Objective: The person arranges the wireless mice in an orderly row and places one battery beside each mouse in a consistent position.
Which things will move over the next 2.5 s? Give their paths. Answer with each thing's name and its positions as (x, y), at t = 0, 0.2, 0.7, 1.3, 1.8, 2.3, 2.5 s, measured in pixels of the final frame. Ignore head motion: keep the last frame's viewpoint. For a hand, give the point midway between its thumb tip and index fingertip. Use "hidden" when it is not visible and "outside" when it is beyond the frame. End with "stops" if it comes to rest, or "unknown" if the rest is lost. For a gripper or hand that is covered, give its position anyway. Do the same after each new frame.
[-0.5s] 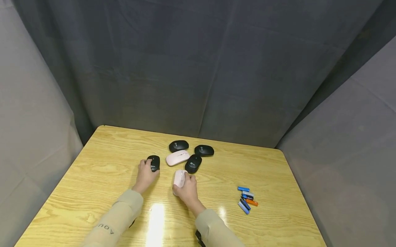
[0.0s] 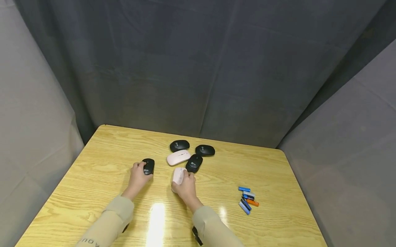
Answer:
black wireless mouse: (148, 167) (146, 168) (142, 170) (139, 171) (139, 171) (140, 171) hidden
left hand: (156, 167) (154, 168) (150, 169) (148, 171) (147, 170) (151, 166) (158, 163)
right hand: (186, 174) (185, 174) (184, 172) (184, 171) (184, 172) (190, 167) (193, 165)

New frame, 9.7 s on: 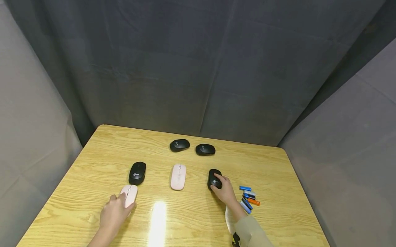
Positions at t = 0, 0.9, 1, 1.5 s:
pale pink wireless mouse: (128, 197) (129, 208) (129, 208) hidden
left hand: (138, 198) (154, 166) (159, 161) (175, 147)
right hand: (218, 178) (225, 169) (225, 167) (222, 158)

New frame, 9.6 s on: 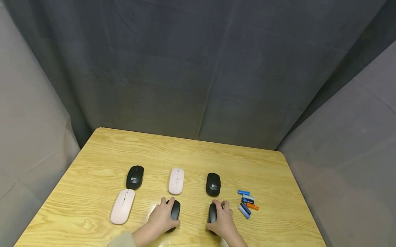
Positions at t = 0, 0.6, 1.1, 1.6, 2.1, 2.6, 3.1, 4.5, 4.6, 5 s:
bright blue battery: (244, 192) (244, 192) (244, 192) (244, 192) (244, 192) (244, 192) (244, 192) (240, 190) (240, 189) (234, 176)
left hand: (184, 208) (185, 209) (186, 208) (186, 207) (183, 195) (159, 167) (148, 162) (146, 167) stops
right hand: (215, 211) (212, 211) (212, 208) (212, 208) (216, 200) (237, 190) (247, 188) (242, 189) (242, 187) (236, 173)

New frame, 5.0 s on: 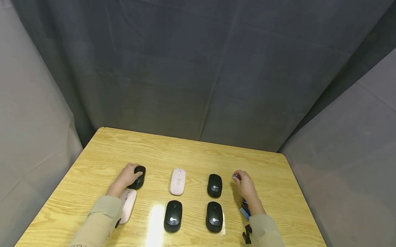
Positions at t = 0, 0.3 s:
bright blue battery: (236, 178) (221, 169)
right hand: (238, 175) (225, 167)

